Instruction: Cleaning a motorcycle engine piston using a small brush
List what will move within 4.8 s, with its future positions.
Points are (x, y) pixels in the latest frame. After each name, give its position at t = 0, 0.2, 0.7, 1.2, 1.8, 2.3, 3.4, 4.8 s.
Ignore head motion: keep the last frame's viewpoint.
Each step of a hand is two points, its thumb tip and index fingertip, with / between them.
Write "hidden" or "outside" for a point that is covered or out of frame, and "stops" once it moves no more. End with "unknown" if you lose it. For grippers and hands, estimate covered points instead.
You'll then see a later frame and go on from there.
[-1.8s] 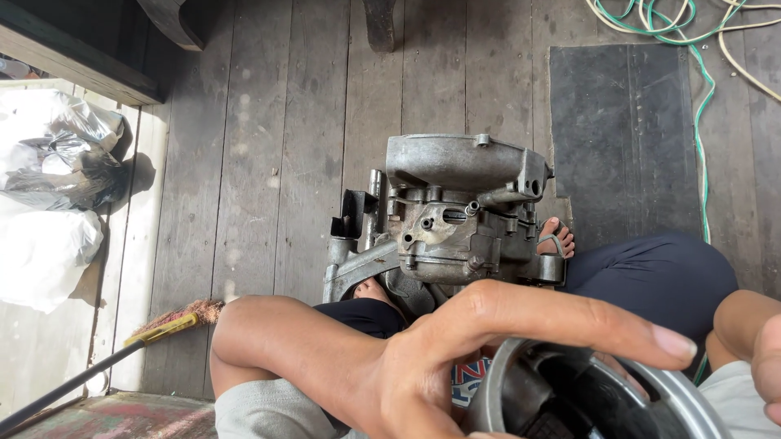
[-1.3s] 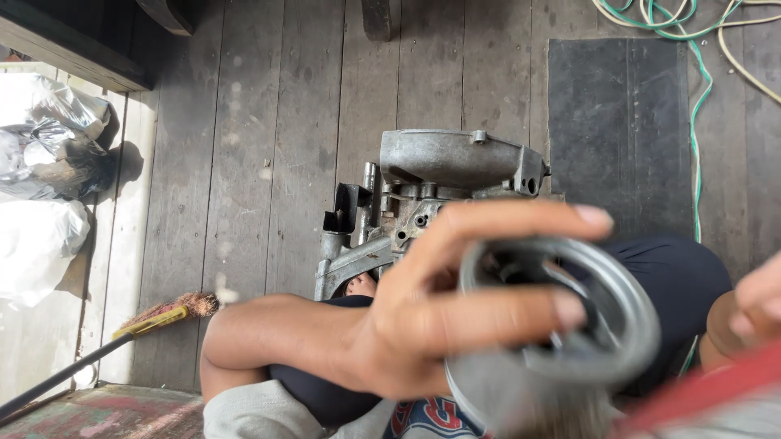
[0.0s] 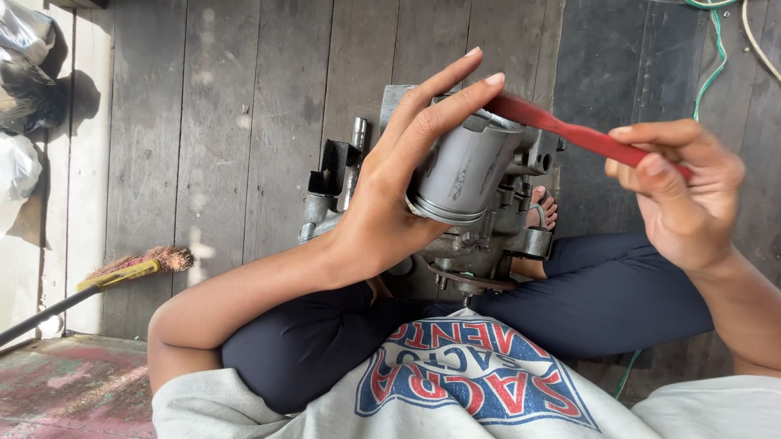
silver metal piston: (465, 166) (461, 162) (467, 171) (472, 171) (481, 163) (480, 156) (475, 162) (474, 169)
small red-handled brush: (586, 138) (592, 175) (625, 143) (571, 149) (559, 149) (557, 149) (538, 189) (501, 209)
left hand: (480, 199)/(494, 90) (491, 191)/(488, 82) (482, 200)/(497, 95) (483, 201)/(505, 90) (494, 202)/(515, 76) (495, 200)/(517, 79) (502, 209)/(516, 96) (496, 212)/(496, 108)
right hand: (653, 161)/(637, 133) (671, 182)/(647, 167) (667, 167)/(643, 153) (641, 161)/(614, 149) (641, 156)/(610, 150) (654, 155)/(623, 144) (627, 178)/(596, 173) (589, 187)/(560, 185)

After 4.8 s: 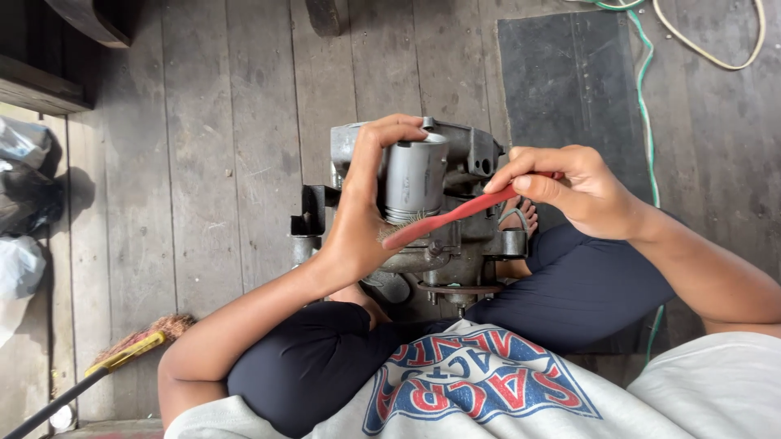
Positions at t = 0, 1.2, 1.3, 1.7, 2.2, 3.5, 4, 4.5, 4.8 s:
silver metal piston: (415, 180) (418, 179) (420, 187) (425, 198) (377, 202) (380, 209) (387, 212) (381, 220) (377, 216)
small red-handled brush: (456, 213) (493, 161) (479, 208) (489, 212) (515, 143) (443, 194) (438, 199) (438, 197) (422, 179)
left hand: (445, 214)/(418, 129) (445, 231)/(419, 136) (450, 240)/(423, 141) (454, 255)/(433, 151) (361, 239)/(403, 163) (377, 254)/(372, 163) (396, 250)/(357, 154) (420, 262)/(347, 172) (413, 251)/(357, 179)
right hand: (524, 180)/(501, 183) (557, 153)/(535, 149) (546, 179)/(522, 177) (557, 181)/(532, 179) (590, 130)/(561, 128) (491, 179)/(471, 183) (490, 178)/(467, 178) (483, 182)/(461, 170) (474, 176)/(456, 166)

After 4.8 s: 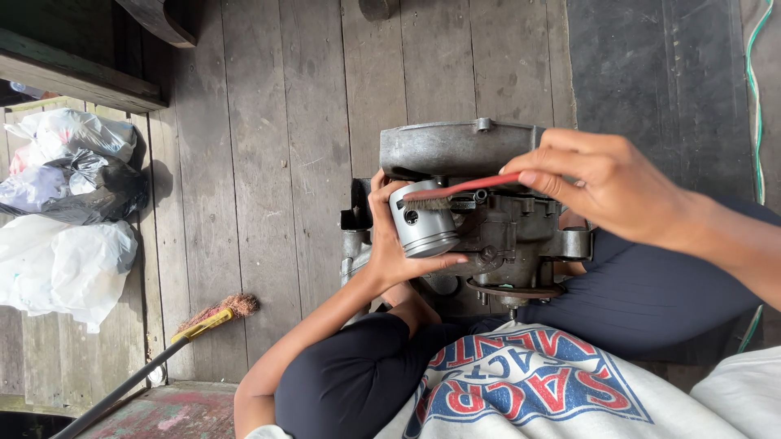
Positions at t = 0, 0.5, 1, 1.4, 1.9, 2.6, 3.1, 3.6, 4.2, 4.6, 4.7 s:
small red-handled brush: (470, 187) (493, 184) (484, 182) (483, 182) (500, 182) (491, 189) (480, 229) (480, 205) (481, 240) (496, 205) (504, 175)
left hand: (460, 254)/(403, 183) (443, 229)/(427, 192) (437, 224)/(425, 189) (444, 227)/(426, 192) (443, 230)/(426, 183) (443, 229)/(427, 184) (448, 230)/(428, 184) (445, 228)/(426, 183) (461, 234)/(428, 186) (446, 225)/(427, 183) (444, 224)/(427, 182)
right hand: (527, 183)/(508, 172) (544, 193)/(523, 173) (536, 194)/(509, 179) (538, 192)/(511, 178) (549, 202)/(521, 185) (541, 206)/(514, 190) (527, 233)/(500, 218) (533, 210)/(507, 195) (531, 237)/(500, 222) (538, 208)/(513, 196) (550, 187)/(525, 174)

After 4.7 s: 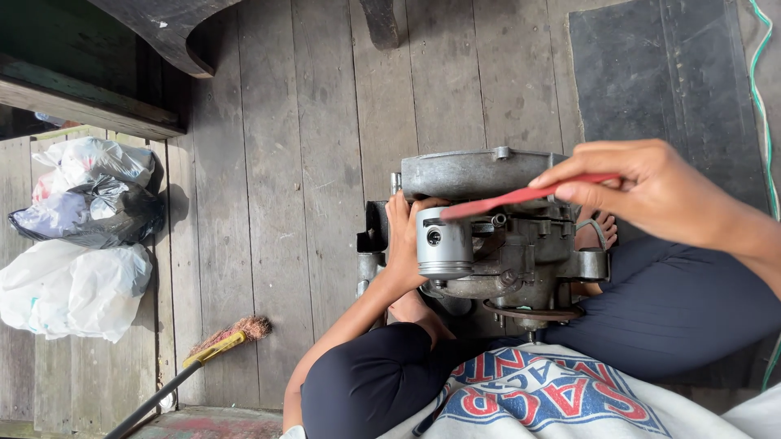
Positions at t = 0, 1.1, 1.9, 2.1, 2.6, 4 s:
small red-handled brush: (519, 196) (521, 196) (515, 226) (512, 224) (513, 217) (504, 248)
left hand: (459, 243)/(442, 202) (459, 242)/(442, 202) (465, 242)/(445, 198) (461, 240)/(443, 199) (471, 242)/(447, 199) (474, 258)/(446, 206)
right hand: (565, 208)/(539, 195) (562, 210)/(536, 195) (557, 229)/(532, 216) (554, 220)/(532, 211) (556, 225)/(533, 215) (542, 237)/(516, 234)

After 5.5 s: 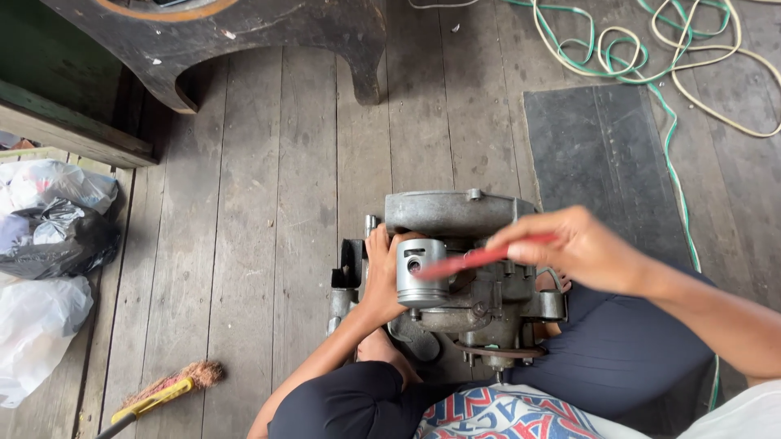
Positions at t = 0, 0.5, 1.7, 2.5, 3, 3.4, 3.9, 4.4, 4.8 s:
silver metal piston: (422, 273) (425, 274) (430, 272) (429, 277) (431, 280) (431, 278) (431, 279) (441, 285) (444, 285)
small red-handled brush: (482, 257) (480, 261) (494, 236) (491, 268) (490, 256) (500, 239) (497, 265) (527, 239) (533, 248)
left hand: (446, 288)/(421, 245) (448, 283)/(424, 241) (442, 280)/(425, 237) (444, 283)/(426, 241) (442, 281)/(425, 242) (442, 283)/(426, 242) (443, 287)/(425, 243) (461, 323)/(427, 254) (461, 322)/(429, 253)
right hand: (518, 251)/(498, 247) (516, 262)/(493, 253) (528, 242)/(505, 235) (526, 265)/(504, 257) (528, 252)/(507, 240) (532, 247)/(511, 235) (532, 263)/(511, 250) (558, 237)/(545, 224) (565, 243)/(549, 232)

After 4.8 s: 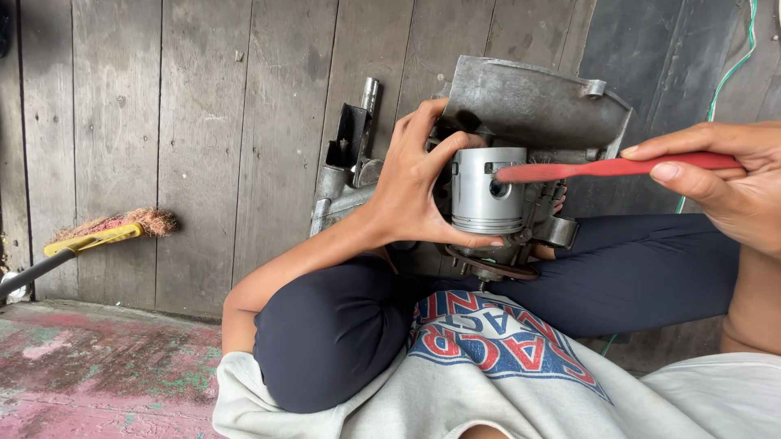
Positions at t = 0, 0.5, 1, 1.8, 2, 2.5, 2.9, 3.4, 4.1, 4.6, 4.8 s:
silver metal piston: (488, 190) (490, 189) (490, 193) (491, 193) (491, 194) (490, 183) (491, 177) stops
small red-handled brush: (610, 167) (624, 204) (662, 174) (637, 183) (650, 155) (634, 151) (637, 146) (651, 126) (613, 115) (597, 153) (590, 148)
left hand: (495, 237)/(481, 144) (496, 232)/(484, 142) (493, 234)/(492, 142) (495, 238)/(493, 144) (494, 236)/(492, 143) (496, 234)/(489, 136) (496, 234)/(485, 132) (494, 231)/(477, 126) (496, 230)/(480, 131) stops
right hand: (660, 171)/(642, 152) (680, 233)/(660, 197) (731, 205)/(716, 171) (684, 194)/(668, 165) (691, 174)/(680, 143) (664, 164)/(661, 137) (671, 163)/(668, 134) (680, 152)/(681, 120) (649, 139)/(638, 115) (640, 164)/(632, 162) (637, 159)/(628, 154)

